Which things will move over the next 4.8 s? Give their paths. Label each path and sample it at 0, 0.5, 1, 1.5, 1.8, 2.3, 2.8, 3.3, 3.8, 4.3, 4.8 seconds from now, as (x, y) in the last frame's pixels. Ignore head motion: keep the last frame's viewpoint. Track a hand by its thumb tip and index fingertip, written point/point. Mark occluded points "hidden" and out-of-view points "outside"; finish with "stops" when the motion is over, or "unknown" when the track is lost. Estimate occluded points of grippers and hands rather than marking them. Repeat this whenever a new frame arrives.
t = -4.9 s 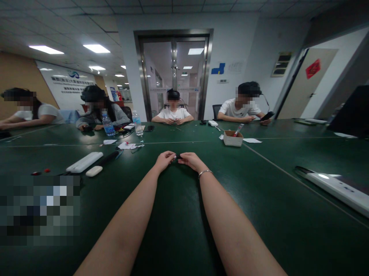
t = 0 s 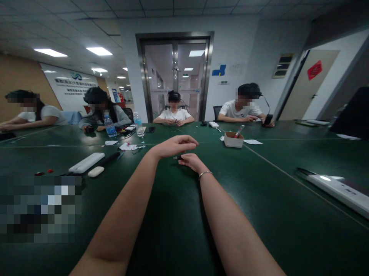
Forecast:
left hand: (204, 151)/(207, 150) (186, 156)/(188, 158) (186, 160)/(185, 157) (188, 160)/(187, 158) (187, 159)/(187, 158) (187, 159)/(187, 158) (187, 159)/(187, 157) (187, 159)/(188, 158) (188, 162)/(187, 156) (187, 160)/(187, 157) (186, 158)/(187, 158)

